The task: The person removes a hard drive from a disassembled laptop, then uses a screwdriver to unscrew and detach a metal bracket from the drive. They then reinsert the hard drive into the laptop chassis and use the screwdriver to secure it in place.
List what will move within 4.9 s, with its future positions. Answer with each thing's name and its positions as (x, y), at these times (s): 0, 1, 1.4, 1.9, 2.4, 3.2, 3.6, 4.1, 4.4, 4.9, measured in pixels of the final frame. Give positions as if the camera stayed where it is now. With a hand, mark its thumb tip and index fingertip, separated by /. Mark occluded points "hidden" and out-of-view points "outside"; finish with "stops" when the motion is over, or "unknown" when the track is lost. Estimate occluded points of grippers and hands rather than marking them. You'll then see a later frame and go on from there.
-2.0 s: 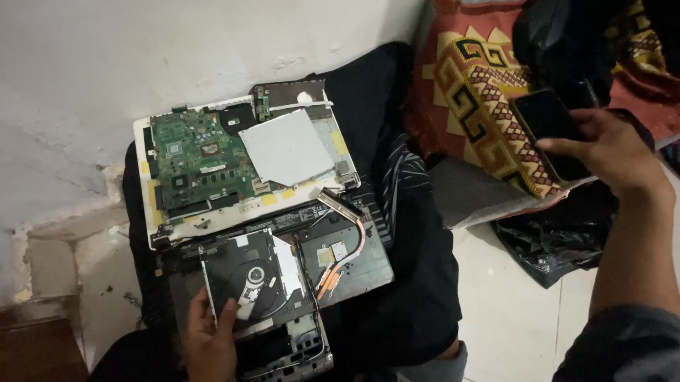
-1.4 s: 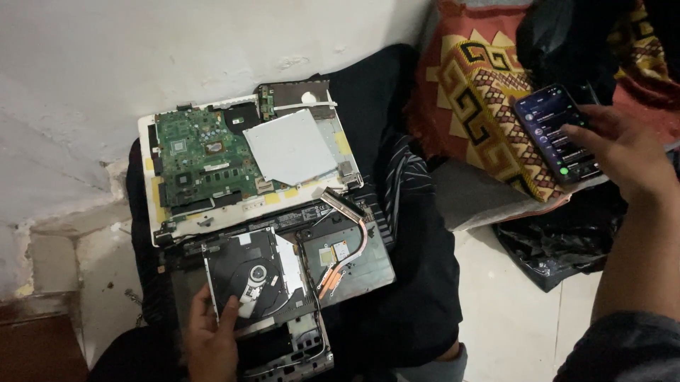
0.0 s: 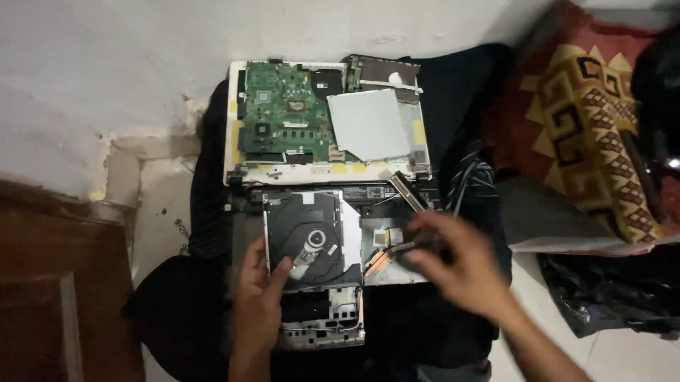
slim optical drive: (311, 240) (206, 275) (290, 267) (303, 256) (289, 253) (282, 245) (278, 242) (278, 267) (275, 260) (274, 260)
silver metal drive cover: (369, 125) (369, 125) (369, 125) (369, 125) (366, 124) (303, 297) (293, 292) (289, 273) (286, 267) (284, 267)
left hand: (287, 260)/(276, 235) (182, 282)/(166, 270) (275, 257)/(258, 232) (289, 263)/(258, 228) (316, 274)/(248, 236) (256, 295)/(252, 267) (253, 287)/(249, 260) (256, 265)/(235, 240) (252, 260)/(228, 244) (254, 259)/(231, 241)
right hand: (411, 255)/(413, 224) (375, 241)/(377, 245) (388, 242)/(389, 245) (397, 201)/(406, 173) (352, 147)/(391, 83) (297, 352)/(283, 323) (295, 349)/(318, 266) (286, 319)/(301, 252) (283, 314)/(306, 247) (276, 316)/(306, 246)

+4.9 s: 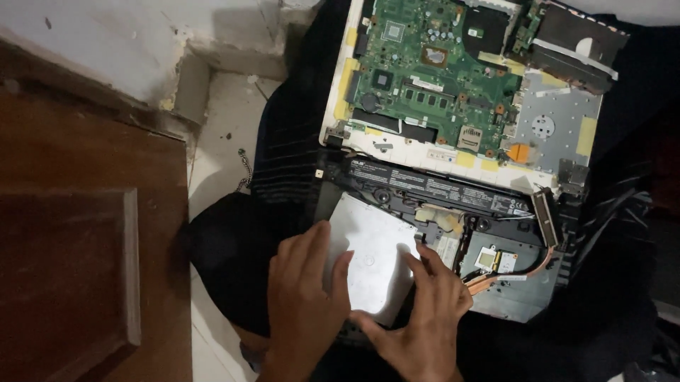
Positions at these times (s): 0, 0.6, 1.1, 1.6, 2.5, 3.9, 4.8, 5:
slim optical drive: (368, 258) (369, 268) (401, 314) (440, 342) (414, 338) (430, 353) outside outside
silver metal drive cover: (368, 259) (366, 267) (394, 309) (430, 336) (412, 325) (433, 339) (433, 379) outside
left hand: (348, 253)/(325, 224) (345, 252)/(329, 217) (355, 304)/(348, 277) (391, 338)/(367, 329) (350, 324)/(425, 254) outside/(435, 286) outside/(458, 363) outside
right hand: (351, 314)/(408, 252) (357, 320)/(423, 259) (466, 358)/(490, 288) (536, 355)/(521, 343) (422, 350)/(472, 294) outside/(466, 308) outside/(473, 331) outside/(482, 351)

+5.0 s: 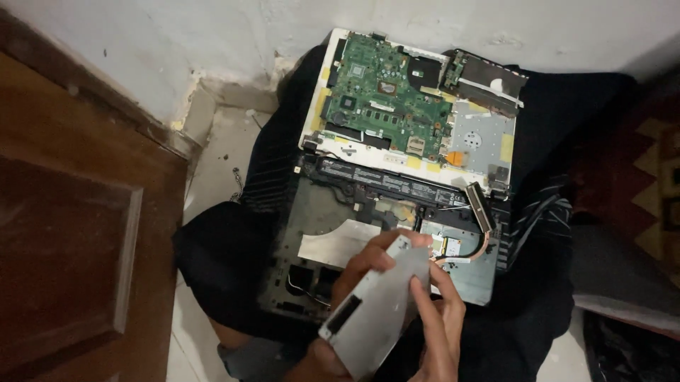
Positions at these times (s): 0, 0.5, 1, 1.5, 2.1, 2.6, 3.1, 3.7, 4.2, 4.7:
slim optical drive: (375, 303) (384, 318) (362, 315) (338, 291) (384, 257) (387, 287) (423, 258) (374, 309) (343, 304) (318, 296)
silver metal drive cover: (379, 307) (390, 320) (364, 317) (338, 291) (384, 257) (384, 287) (423, 258) (374, 311) (342, 306) (320, 300)
left hand: (350, 342)/(392, 268) (390, 315)/(401, 283) (289, 322)/(371, 268) (266, 279)/(334, 235) (319, 232)/(338, 203) (349, 237)/(358, 211) (387, 270)/(380, 235) (342, 299)/(340, 281) (309, 299)/(301, 275) (270, 264)/(291, 259)
right hand: (393, 345)/(412, 276) (414, 310)/(421, 273) (400, 302)/(416, 284) (353, 330)/(386, 279) (426, 294)/(419, 291) (419, 347)/(420, 310) (481, 307)/(475, 307) (438, 335)/(431, 327) (399, 340)/(407, 299) (363, 329)/(366, 313)

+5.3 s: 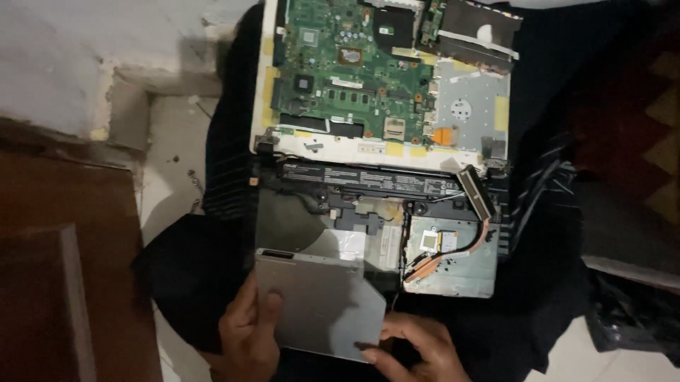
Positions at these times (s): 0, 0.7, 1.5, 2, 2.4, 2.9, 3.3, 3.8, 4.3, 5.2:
slim optical drive: (319, 305) (392, 314) (366, 334) (354, 349) (373, 317) (300, 321) (299, 323) (372, 341) (329, 297) (330, 273)
silver metal drive cover: (319, 307) (392, 317) (371, 336) (359, 351) (373, 317) (300, 321) (299, 323) (372, 341) (329, 297) (330, 273)
left hand: (271, 292)/(267, 257) (314, 339)/(328, 292) (374, 347)/(372, 293) (348, 311)/(364, 285) (346, 361)/(336, 316) (267, 319)/(250, 280) (272, 322)/(252, 283) (335, 335)/(324, 289) (297, 297)/(282, 256) (298, 259)/(299, 246)
right hand: (365, 348)/(369, 326) (434, 319)/(441, 324) (408, 346)/(397, 307) outside/(392, 323) outside/(460, 299) outside/(360, 344) outside/(353, 343) outside/(434, 321) (456, 275)/(452, 250) (412, 178)/(412, 173)

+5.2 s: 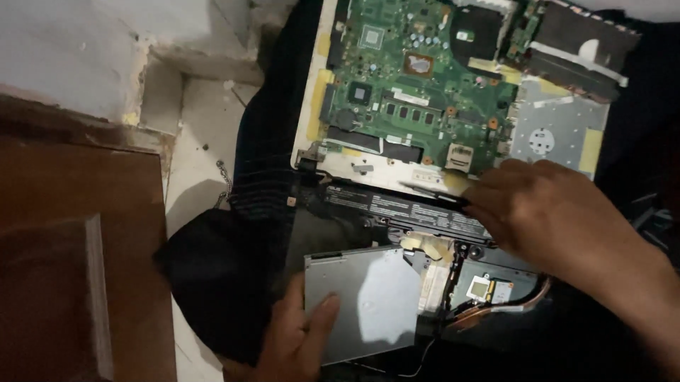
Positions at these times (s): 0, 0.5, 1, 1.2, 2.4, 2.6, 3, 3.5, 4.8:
slim optical drive: (361, 305) (366, 300) (373, 295) (376, 297) stops
silver metal drive cover: (361, 305) (366, 300) (373, 295) (376, 297) stops
black precision screwdriver: (459, 197) (490, 206) (559, 187) (581, 192) (498, 226) (515, 284) (541, 317) (511, 348) (463, 341)
left hand: (331, 295)/(331, 271) (337, 291)/(327, 260) (354, 288)/(328, 251) (354, 292)/(325, 262) (351, 291)/(334, 271) (393, 318)/(374, 291) (404, 346)/(402, 330) (375, 336)/(378, 325) (335, 296)/(345, 277)
right hand: (473, 219)/(474, 212) (486, 224)/(489, 197) (561, 199)/(592, 162) (572, 198)/(589, 178) (518, 222)/(501, 209) (549, 283)/(529, 265) (586, 320)/(552, 296) (525, 359)/(526, 328) (502, 374)/(483, 336)

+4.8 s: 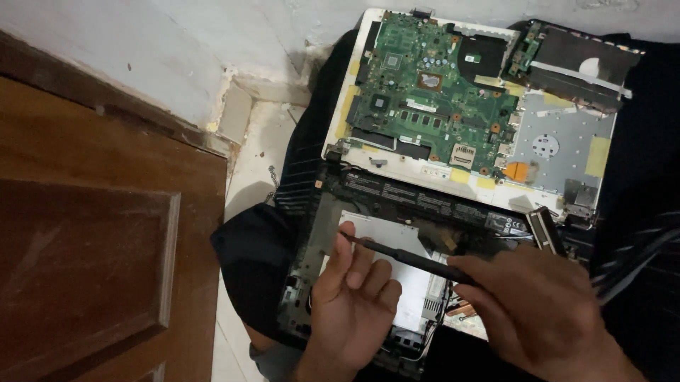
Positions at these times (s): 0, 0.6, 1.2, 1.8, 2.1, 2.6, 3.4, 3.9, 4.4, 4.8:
black precision screwdriver: (433, 266) (427, 274) (421, 268) (428, 267) (425, 268) (448, 263) (514, 241) (521, 222) (485, 230) (478, 226)
left hand: (341, 240)/(350, 226) (332, 254)/(352, 242) (329, 271)/(336, 248) (332, 275)/(345, 247) (332, 274)/(343, 248) (349, 280)/(351, 241) (303, 232)/(305, 216) (363, 261)/(347, 231) (393, 344)/(400, 242) (387, 325)/(401, 246)
right hand: (463, 292)/(452, 265) (452, 294)/(452, 278) (448, 280)/(455, 258) (465, 269)/(468, 260) (454, 280)/(465, 262) (481, 268)/(487, 253) (548, 251)/(559, 233) (570, 220)/(574, 210) (484, 231)/(496, 221) (476, 225)/(489, 217)

